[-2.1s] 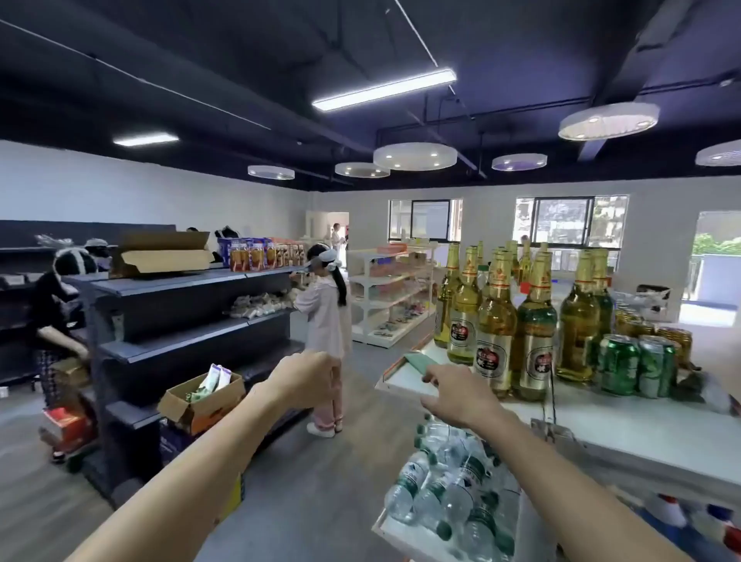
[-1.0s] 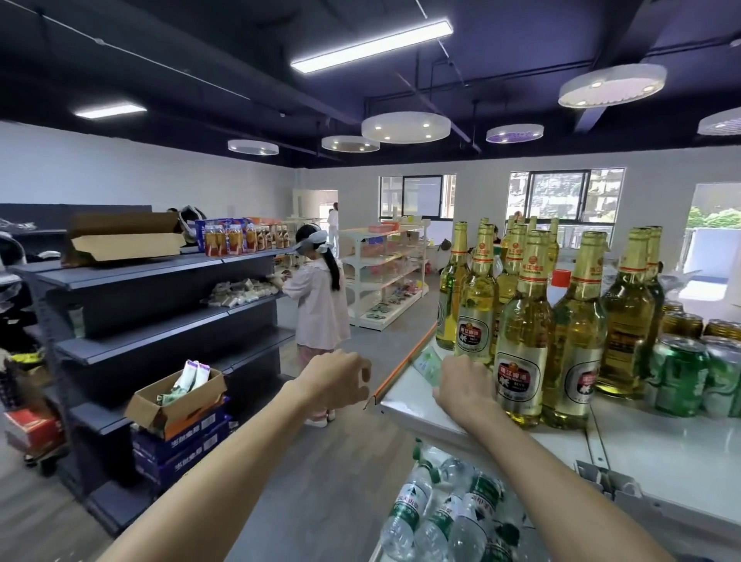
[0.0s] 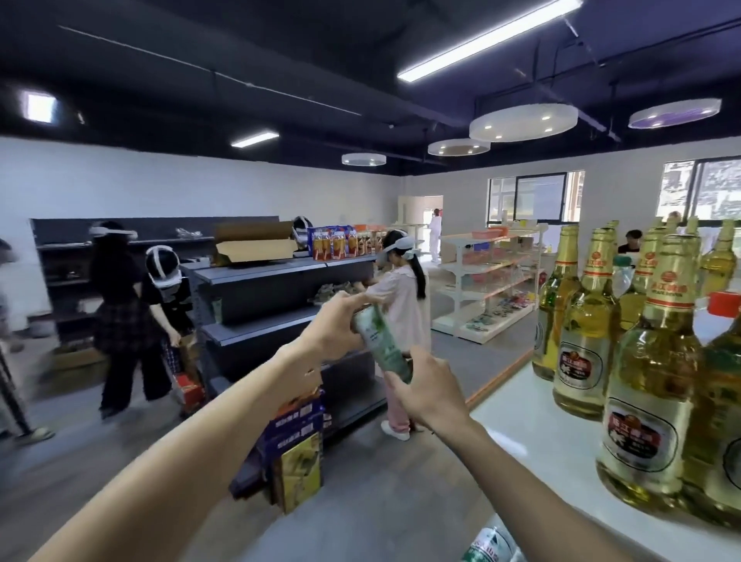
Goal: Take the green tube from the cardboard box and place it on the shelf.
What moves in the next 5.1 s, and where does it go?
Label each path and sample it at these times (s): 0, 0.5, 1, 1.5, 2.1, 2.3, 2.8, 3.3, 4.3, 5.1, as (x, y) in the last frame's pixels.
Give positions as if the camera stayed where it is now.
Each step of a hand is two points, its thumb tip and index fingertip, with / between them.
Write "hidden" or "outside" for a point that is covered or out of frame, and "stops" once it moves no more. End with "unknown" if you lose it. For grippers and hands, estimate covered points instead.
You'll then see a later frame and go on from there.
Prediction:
green facial cleanser tube: (382, 343) (282, 330) (221, 320) (240, 303) (256, 287) (253, 287) (249, 284) (253, 290) (228, 307) (221, 309)
left hand: (364, 336)/(378, 301) (283, 333)/(277, 330) (220, 316)/(208, 315) (238, 299)/(234, 298) (256, 282)/(254, 281) (252, 283)/(250, 283) (248, 281)/(245, 281) (253, 288)/(251, 289) (228, 306)/(223, 310) (220, 310)/(216, 311)
right hand: (385, 368)/(400, 359) (282, 362)/(295, 352) (218, 342)/(230, 337) (238, 315)/(245, 313) (255, 297)/(261, 296) (252, 297)/(258, 296) (247, 293)/(253, 292) (253, 299)/(258, 297) (226, 313)/(231, 313) (220, 316)/(224, 317)

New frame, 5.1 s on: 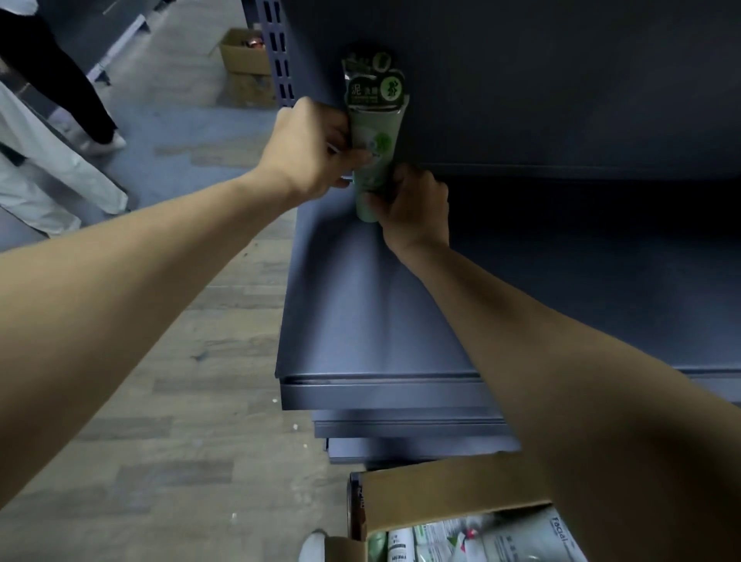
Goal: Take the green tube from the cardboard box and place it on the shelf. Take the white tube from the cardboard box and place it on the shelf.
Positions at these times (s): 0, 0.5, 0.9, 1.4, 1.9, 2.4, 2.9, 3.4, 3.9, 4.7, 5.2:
white tube with pink and blue label: outside outside outside outside outside outside outside outside outside (619, 451) (578, 344)
left hand: (366, 155)/(348, 154) (363, 142)/(346, 140) (362, 144)/(346, 143) (354, 204)/(340, 184) (452, 368)/(441, 329) (547, 502)/(526, 447) outside/(526, 557) outside outside (627, 460)/(593, 413) (572, 346)/(544, 302)
right hand: (364, 183)/(384, 186) (366, 176)/(382, 171) (364, 175)/(383, 171) (366, 207)/(396, 195) (516, 367)/(534, 326) (619, 480)/(629, 433) outside/(627, 536) outside outside (575, 511)/(586, 453) (526, 393)/(545, 352)

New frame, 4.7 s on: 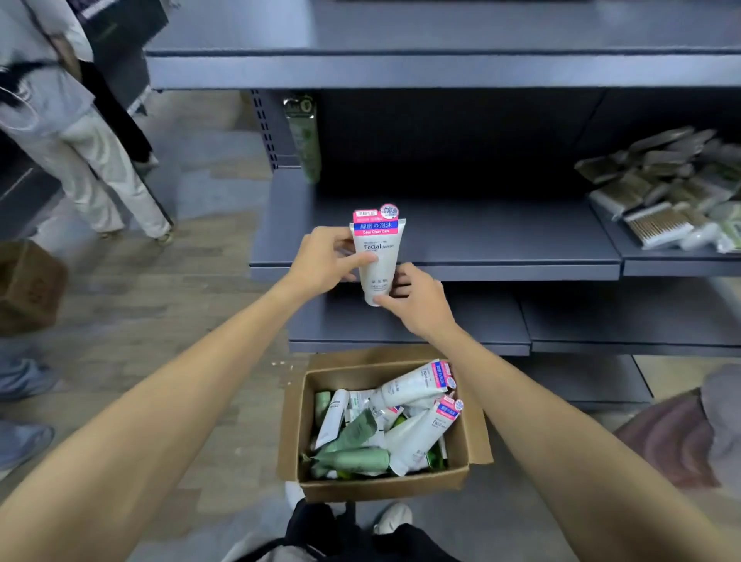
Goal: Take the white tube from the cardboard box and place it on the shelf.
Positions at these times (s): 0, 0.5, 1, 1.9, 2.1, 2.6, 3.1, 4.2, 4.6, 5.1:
white tube with pink and blue label: (377, 257) (352, 208) (343, 205) (345, 146) (344, 136) (344, 126) (344, 125) (343, 136) stops
left hand: (374, 255)/(370, 245) (347, 208)/(344, 195) (338, 214)/(335, 202) (342, 152)/(337, 147) (342, 151)/(334, 147) (336, 146)/(332, 142) (334, 141)/(332, 139) (400, 316)/(396, 299) (407, 378)/(402, 363) (398, 404)/(396, 381)
right hand: (374, 298)/(387, 279) (350, 244)/(363, 229) (340, 236)/(354, 227) (343, 174)/(356, 164) (341, 161)/(353, 160) (341, 146)/(352, 148) (342, 147)/(353, 146) (429, 316)/(438, 301) (439, 379)/(447, 368) (445, 397)/(456, 384)

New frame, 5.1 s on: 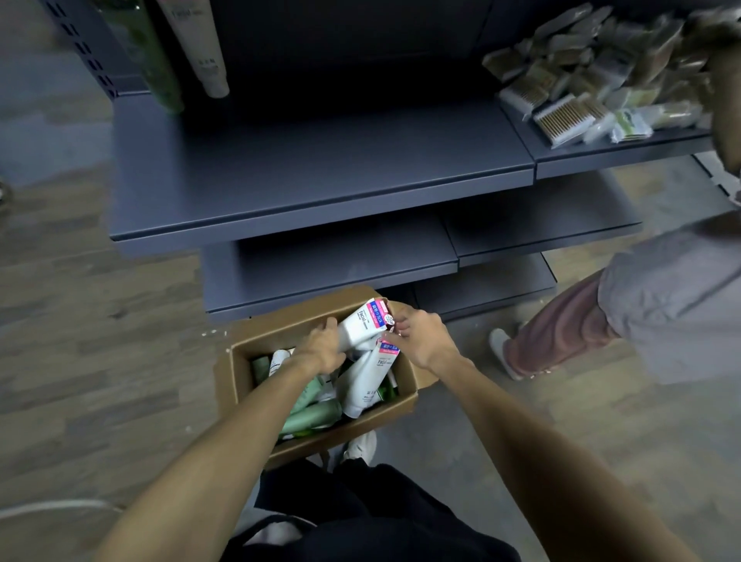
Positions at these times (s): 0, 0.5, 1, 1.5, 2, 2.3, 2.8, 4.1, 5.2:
white tube with pink and blue label: (361, 324) (358, 331) (353, 343) (337, 302) (288, 229) (256, 163) (232, 147) (200, 57) (196, 46)
left hand: (340, 355)/(334, 332) (352, 362)/(336, 332) (357, 340)/(354, 325) (338, 297)/(334, 281) (282, 223)/(273, 199) (248, 158)/(235, 140) (226, 147)/(217, 130) (199, 72)/(188, 73) (204, 126)/(172, 113)
right hand: (385, 338)/(395, 321) (390, 347)/(399, 335) (381, 347)/(389, 335) (343, 334)/(358, 312) (290, 260)/(300, 236) (266, 202)/(278, 181) (246, 185)/(259, 168) (208, 93)/(225, 74) (241, 120)/(256, 102)

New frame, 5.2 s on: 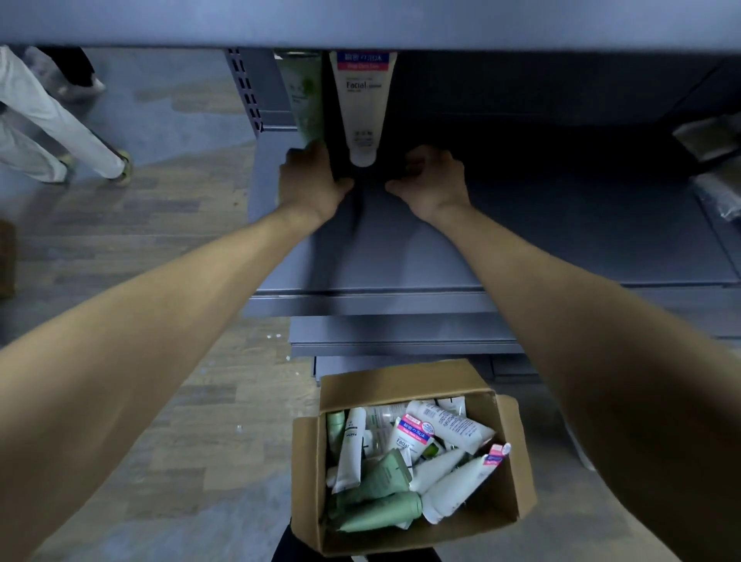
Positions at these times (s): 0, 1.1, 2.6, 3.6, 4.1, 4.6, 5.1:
white tube with pink and blue label: (464, 483) (468, 485) (427, 370) (380, 217) (369, 163) (364, 131) (366, 125)
left hand: (348, 181)/(319, 162) (500, 469)/(487, 432) (428, 376)/(420, 355) (368, 230)/(360, 213) (359, 176)/(347, 164) (352, 137)/(343, 122) (352, 131)/(342, 122)
right hand: (390, 181)/(407, 160) (530, 440)/(530, 405) (430, 415)/(441, 388) (385, 254)/(398, 239) (373, 201)/(387, 190) (364, 160)/(378, 146) (365, 156)/(379, 140)

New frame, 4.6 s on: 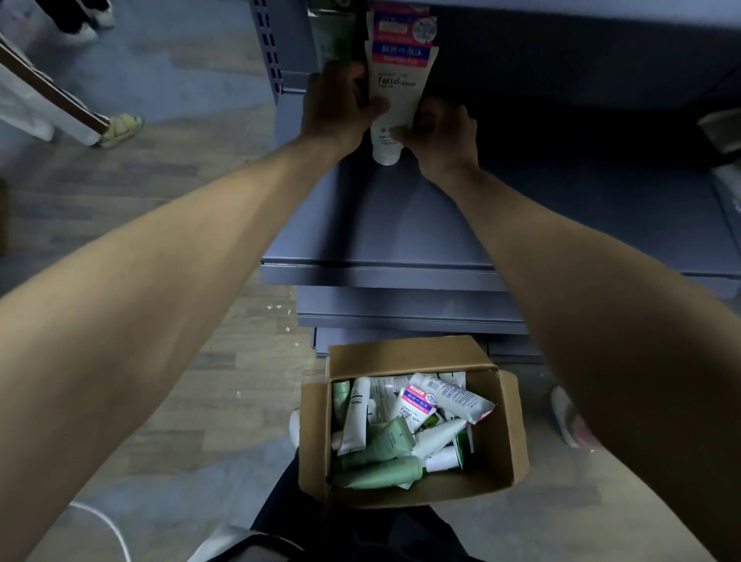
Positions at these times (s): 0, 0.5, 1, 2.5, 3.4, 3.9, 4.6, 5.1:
white tube with pink and blue label: (453, 397) (453, 397) (453, 397) (468, 405) (450, 337) (442, 207) (398, 165) (397, 127)
left hand: (385, 104)/(375, 87) (384, 98)/(373, 88) (383, 169)/(373, 140) (479, 425)/(477, 405) (458, 344)/(458, 339) (440, 211)/(436, 200) (387, 174)/(377, 158) (386, 133)/(374, 121)
right hand: (393, 129)/(407, 116) (395, 125)/(409, 109) (437, 180)/(451, 155) (518, 451)/(519, 432) (447, 388)/(458, 358) (434, 269)/(448, 235) (395, 220)/(409, 198) (390, 176)/(405, 154)

